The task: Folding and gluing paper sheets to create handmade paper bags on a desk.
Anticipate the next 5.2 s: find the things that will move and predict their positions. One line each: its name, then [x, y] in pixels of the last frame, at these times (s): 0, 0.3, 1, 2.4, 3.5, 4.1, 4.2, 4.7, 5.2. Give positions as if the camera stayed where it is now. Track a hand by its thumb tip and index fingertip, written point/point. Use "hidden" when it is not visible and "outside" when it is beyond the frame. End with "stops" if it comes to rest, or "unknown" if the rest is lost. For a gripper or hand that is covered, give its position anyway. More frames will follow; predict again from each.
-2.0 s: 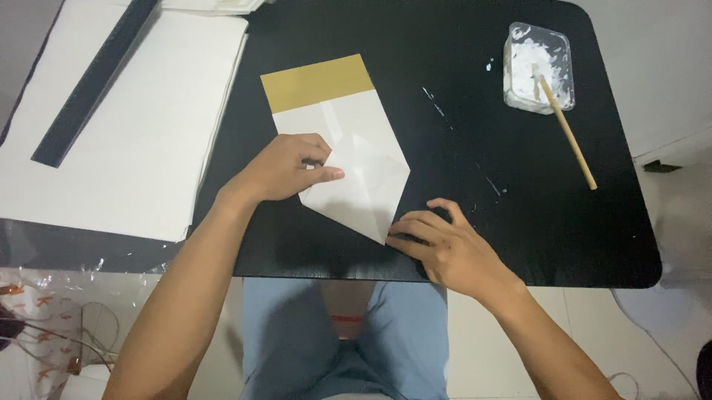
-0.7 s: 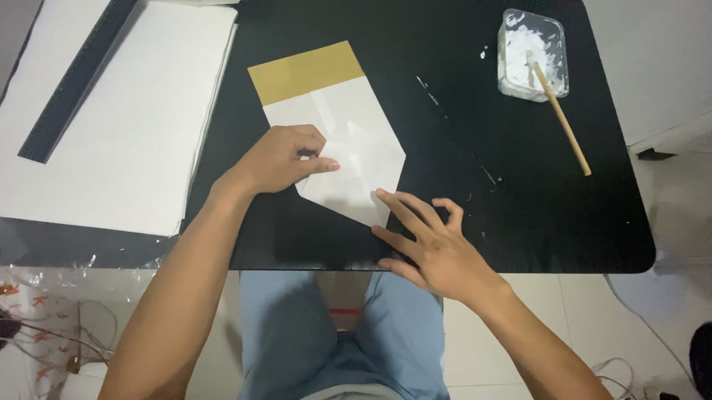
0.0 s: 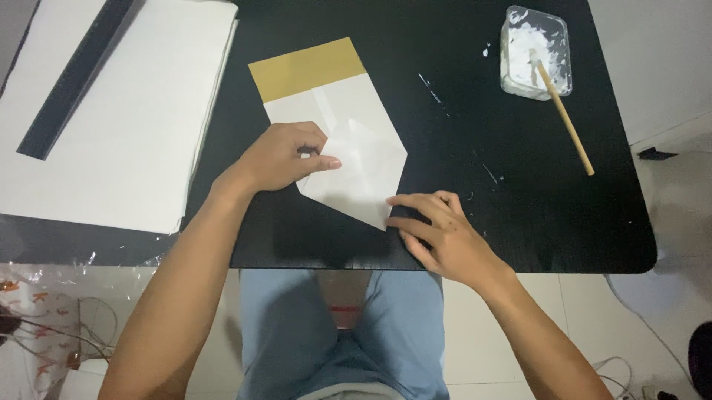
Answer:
white paper bag with mustard band: [334, 130] [332, 130] [334, 131] [344, 118] stops
left hand: [338, 161]/[328, 164] [338, 161]/[329, 162] [329, 143]/[329, 132] [341, 151]/[337, 135] [337, 150]/[344, 150] [333, 143]/[336, 134] [334, 143]/[335, 137] [349, 141]/[347, 151] [346, 144]/[346, 137]
right hand: [400, 232]/[392, 227] [403, 175]/[393, 150] [373, 145]/[366, 136] [370, 147]/[371, 125] [374, 138]/[368, 135] [373, 143]/[372, 114] [373, 143]/[373, 114] [365, 150]/[359, 134] [368, 143]/[365, 127]

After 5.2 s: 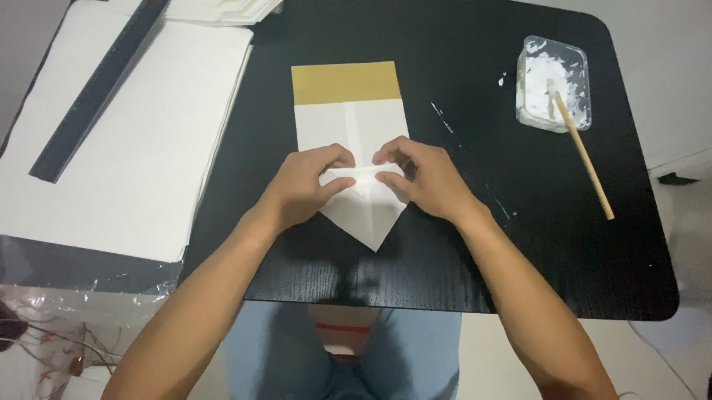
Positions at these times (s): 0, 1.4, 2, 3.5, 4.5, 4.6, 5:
white paper bag with mustard band: [353, 149] [351, 149] [351, 150] [352, 150] [353, 140] [356, 137] [361, 135]
wooden glue brush: [581, 151] [581, 151] [581, 151] [581, 151] [581, 151] [581, 151] [609, 113]
left hand: [355, 176]/[356, 168] [348, 165]/[355, 166] [348, 163]/[355, 163] [347, 181]/[349, 166] [338, 174]/[338, 192] [338, 175]/[344, 185] [347, 179]/[355, 159]
right hand: [378, 177]/[376, 159] [361, 197]/[361, 190] [358, 188]/[360, 188] [373, 181]/[374, 165] [606, 117]/[617, 87] [681, 127]/[691, 105] [614, 122]/[602, 120]

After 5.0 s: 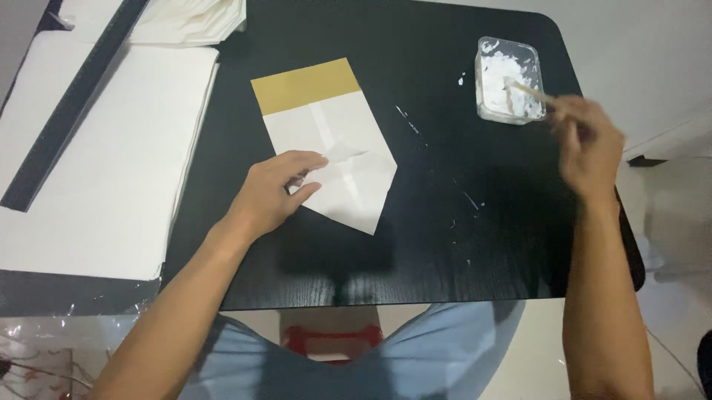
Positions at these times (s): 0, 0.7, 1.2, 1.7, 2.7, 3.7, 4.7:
wooden glue brush: [553, 103] [617, 72] [574, 107] [476, 205] [447, 217] [445, 213] [490, 169]
right hand: [560, 112]/[550, 111] [619, 66]/[609, 68] [629, 109]/[618, 113] [476, 205]/[472, 199] [444, 212]/[435, 202] [441, 207]/[432, 196] [493, 159]/[482, 163]

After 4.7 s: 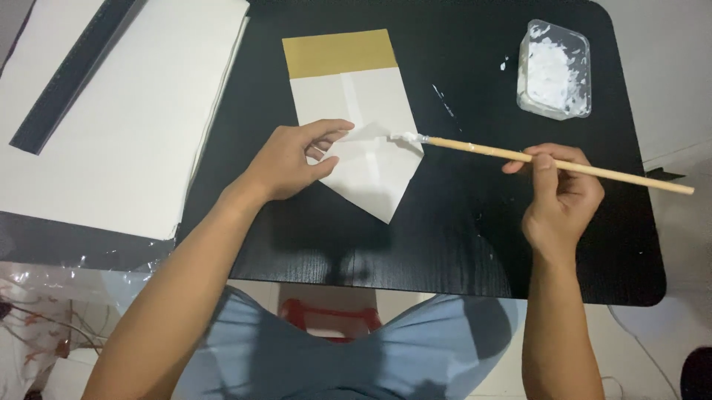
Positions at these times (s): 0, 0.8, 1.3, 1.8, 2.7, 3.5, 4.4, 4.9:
wooden glue brush: [540, 161] [538, 149] [544, 145] [628, 118] [571, 130] stops
left hand: [335, 159]/[349, 127] [335, 159]/[350, 129] [336, 160]/[352, 130] [336, 158]/[353, 130] [334, 157]/[354, 150] [334, 153]/[361, 141] [350, 150]/[364, 134] [350, 146]/[356, 135]
right hand: [544, 150]/[529, 154] [532, 138]/[519, 139] [539, 135]/[524, 136] [645, 125]/[640, 124] unknown

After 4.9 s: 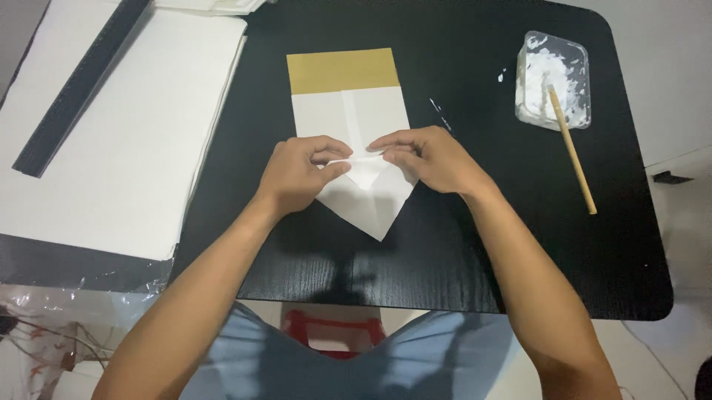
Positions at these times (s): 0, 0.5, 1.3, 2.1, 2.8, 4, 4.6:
white paper bag with mustard band: [353, 137] [352, 137] [352, 135] [352, 134] [349, 137] [353, 196] [352, 215]
left hand: [347, 163]/[353, 152] [348, 163]/[354, 151] [347, 165]/[353, 152] [351, 167]/[353, 154] [351, 171]/[355, 153] [330, 319]/[357, 297] [351, 315]/[355, 317]
right hand: [384, 153]/[371, 148] [350, 175]/[352, 152] [384, 165]/[377, 157] [359, 186]/[364, 148] [386, 225]/[365, 224] [390, 327]/[383, 279] [381, 317]/[378, 313]

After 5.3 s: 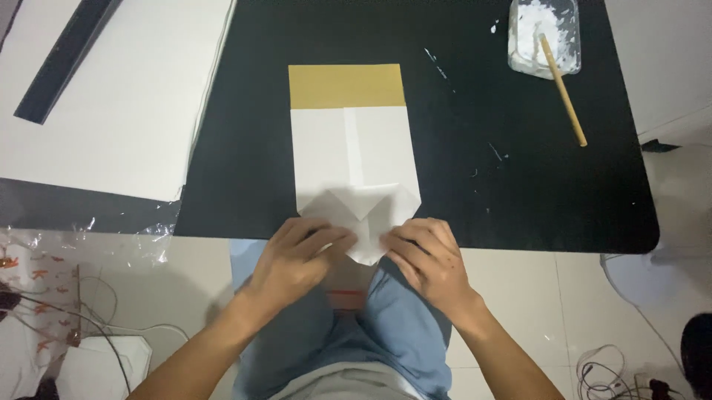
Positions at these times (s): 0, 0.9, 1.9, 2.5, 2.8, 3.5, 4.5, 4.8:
white paper bag with mustard band: [354, 159] [350, 159] [349, 158] [353, 158] [353, 155] [348, 151] [346, 142] [338, 115]
left hand: [341, 241]/[343, 247] [348, 252]/[351, 257] [348, 245]/[347, 254] [344, 241]/[348, 250] [342, 225]/[347, 239] [331, 249]/[354, 210] [332, 224]/[343, 208] [342, 200]/[342, 189]
right hand: [385, 248]/[386, 244] [389, 248]/[389, 245] [388, 247]/[389, 243] [392, 243]/[392, 242] [388, 236]/[386, 231] [377, 229]/[375, 227] [399, 245]/[398, 224] [573, 172]/[576, 155]

